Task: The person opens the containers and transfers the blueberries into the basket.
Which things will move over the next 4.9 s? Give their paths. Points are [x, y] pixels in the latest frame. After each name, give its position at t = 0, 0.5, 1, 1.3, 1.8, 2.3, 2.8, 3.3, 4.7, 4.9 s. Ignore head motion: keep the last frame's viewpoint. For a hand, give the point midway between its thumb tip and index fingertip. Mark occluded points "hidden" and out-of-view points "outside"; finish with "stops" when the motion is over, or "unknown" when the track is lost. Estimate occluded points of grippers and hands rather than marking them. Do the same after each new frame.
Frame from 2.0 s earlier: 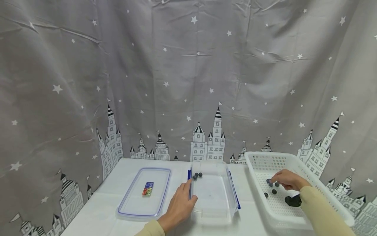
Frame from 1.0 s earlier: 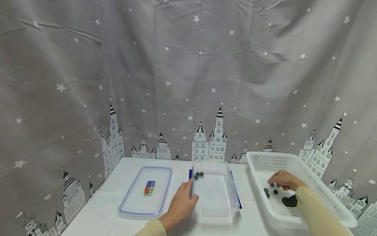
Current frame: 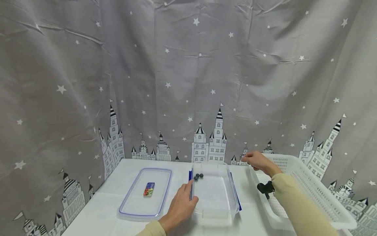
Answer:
blueberry: [201, 176] [201, 176] [201, 176] [201, 176] [201, 176] [201, 176] [201, 176] [201, 176] [203, 169] [206, 168]
right hand: [234, 161] [213, 163] [202, 166] [200, 169] [199, 175] [198, 176] [196, 176] [198, 176] [198, 170] [199, 169]

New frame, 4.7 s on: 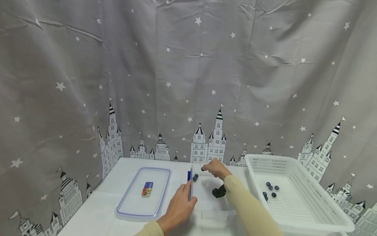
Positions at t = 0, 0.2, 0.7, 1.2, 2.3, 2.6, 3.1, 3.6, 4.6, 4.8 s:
blueberry: [203, 169] [205, 168] [214, 167] [226, 166] [258, 169] [262, 174] [264, 180] [266, 185] [263, 189] [263, 189]
right hand: [197, 171] [198, 170] [210, 167] [222, 167] [251, 170] [255, 174] [257, 180] [261, 186] [251, 167] [246, 161]

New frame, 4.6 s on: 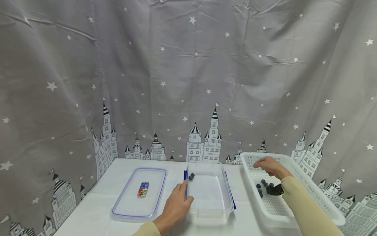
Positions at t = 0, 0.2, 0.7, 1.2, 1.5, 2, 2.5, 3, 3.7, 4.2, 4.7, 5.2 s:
blueberry: [191, 178] [191, 178] [191, 178] [191, 178] [191, 178] [191, 178] [191, 178] [191, 178] [191, 179] [192, 180] [195, 171] [203, 163]
right hand: [246, 165] [242, 160] [223, 156] [207, 160] [201, 163] [193, 170] [189, 175] [189, 179] [187, 179] [187, 179] [188, 172] [197, 163]

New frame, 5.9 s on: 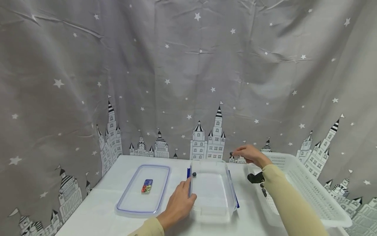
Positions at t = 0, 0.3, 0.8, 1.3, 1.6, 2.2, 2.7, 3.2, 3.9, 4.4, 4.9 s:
blueberry: [232, 153] [242, 154] [254, 157] [261, 169] [263, 175] [264, 178] [260, 178] stops
right hand: [226, 153] [236, 154] [248, 157] [256, 171] [259, 177] [260, 179] [249, 167] [231, 155] [205, 162] [193, 168] [191, 173]

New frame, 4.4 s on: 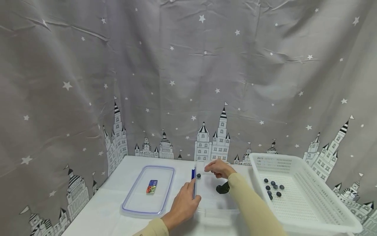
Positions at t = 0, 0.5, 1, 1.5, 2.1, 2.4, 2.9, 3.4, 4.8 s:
blueberry: [199, 176] [199, 176] [198, 176] [198, 176] [201, 172] [206, 170] [213, 164] [233, 157] [275, 186]
right hand: [198, 169] [195, 174] [194, 176] [193, 176] [196, 172] [200, 170] [207, 164] [226, 157] [269, 186]

